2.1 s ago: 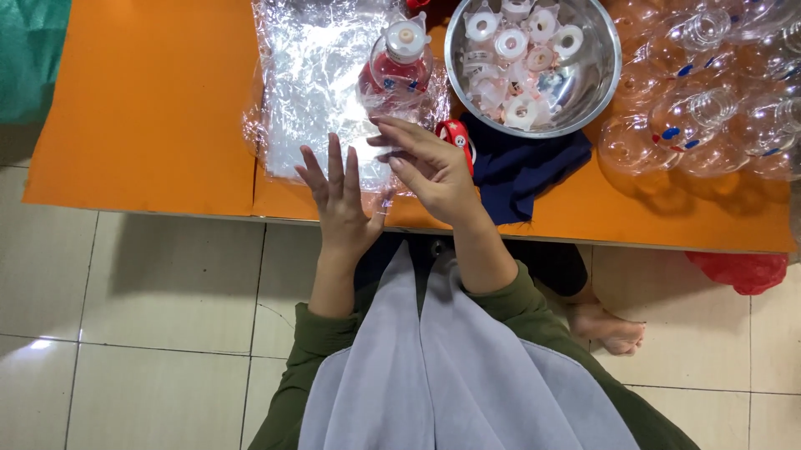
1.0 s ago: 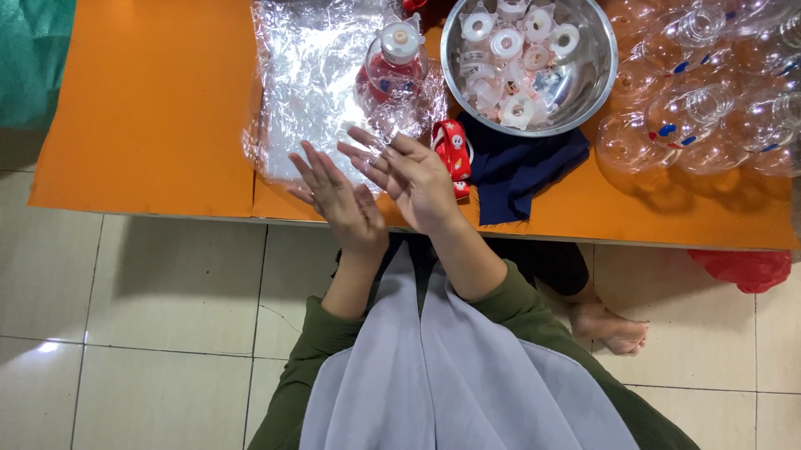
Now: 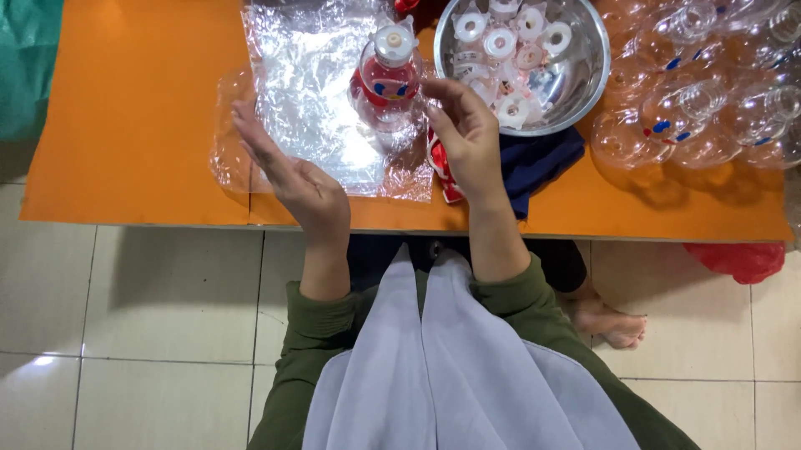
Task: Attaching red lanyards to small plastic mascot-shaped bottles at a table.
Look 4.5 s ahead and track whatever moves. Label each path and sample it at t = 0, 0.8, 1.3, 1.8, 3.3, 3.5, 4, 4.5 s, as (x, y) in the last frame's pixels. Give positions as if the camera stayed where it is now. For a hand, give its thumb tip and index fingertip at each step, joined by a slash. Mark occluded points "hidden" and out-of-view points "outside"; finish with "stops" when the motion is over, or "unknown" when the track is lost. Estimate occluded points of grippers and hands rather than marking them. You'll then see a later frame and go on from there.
clear mascot bottle with red shirt and white cap: (387, 75) (394, 85) (468, 87) (457, 106) (448, 112) (452, 110) (458, 109) (419, 117)
clear plastic bag: (260, 138) (259, 134) (276, 137) (314, 125) (276, 124) (297, 112) (326, 91) (319, 83)
left hand: (291, 162)/(239, 129) (295, 145)/(255, 114) (335, 142)/(294, 106) (374, 150)/(342, 102) (413, 188)/(416, 159) (396, 188)/(399, 157) (357, 167)/(398, 133) (340, 160)/(374, 99)
right hand: (427, 114)/(424, 83) (385, 123)/(400, 46) (465, 117)/(541, 43) (498, 113)/(490, 90) (457, 132)/(486, 88) (462, 131)/(491, 88) (470, 130)/(493, 97) (423, 164)/(464, 108)

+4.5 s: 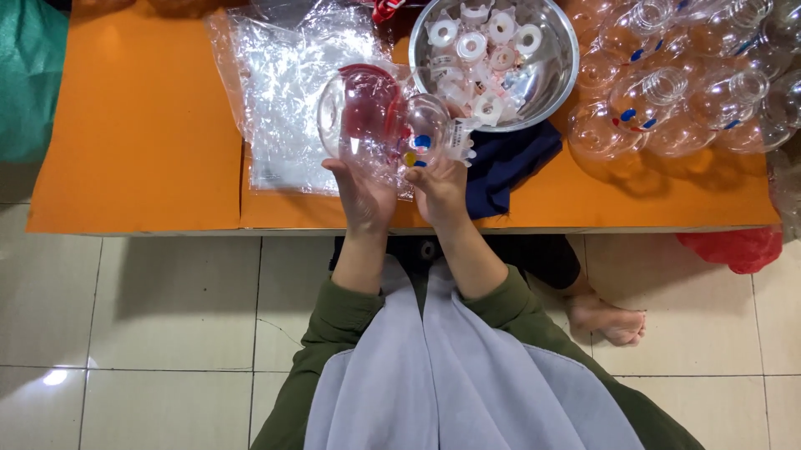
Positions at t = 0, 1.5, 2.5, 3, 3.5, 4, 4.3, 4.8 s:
clear mascot bottle with red shirt and white cap: (388, 120) (374, 119) (361, 126) (362, 126) (370, 108) (363, 107) (361, 112) (351, 103)
clear plastic bag: (294, 94) (374, 121) (396, 136) (399, 139) (379, 104) (365, 94) (361, 91) (356, 88)
left hand: (316, 163)/(349, 107) (390, 154)/(370, 125) (322, 155)/(345, 120) (355, 146)/(365, 132) (351, 136)/(408, 129) (356, 167)/(349, 164) (395, 162)/(312, 106) (387, 138)/(318, 110)
right hand: (394, 163)/(430, 109) (388, 164)/(419, 113) (384, 171)/(412, 122) (375, 175)/(410, 117) (385, 128)/(375, 68) (375, 104)/(354, 41) (369, 92)/(351, 34) (372, 133)/(364, 106)

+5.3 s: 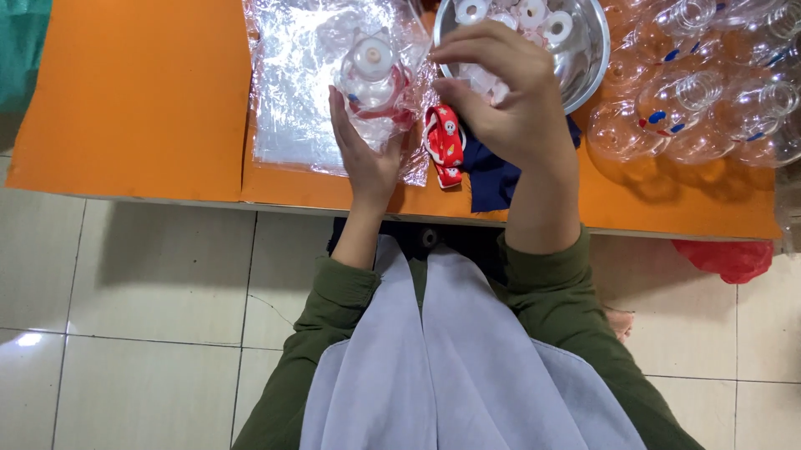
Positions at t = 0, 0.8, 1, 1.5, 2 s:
red patterned lanyard: (444, 144) (437, 145) (437, 141) (474, 128) (469, 127)
right hand: (429, 84)/(434, 69) (431, 153)/(451, 132) (430, 148)/(446, 136) (476, 111)/(487, 111) (483, 123)/(483, 98)

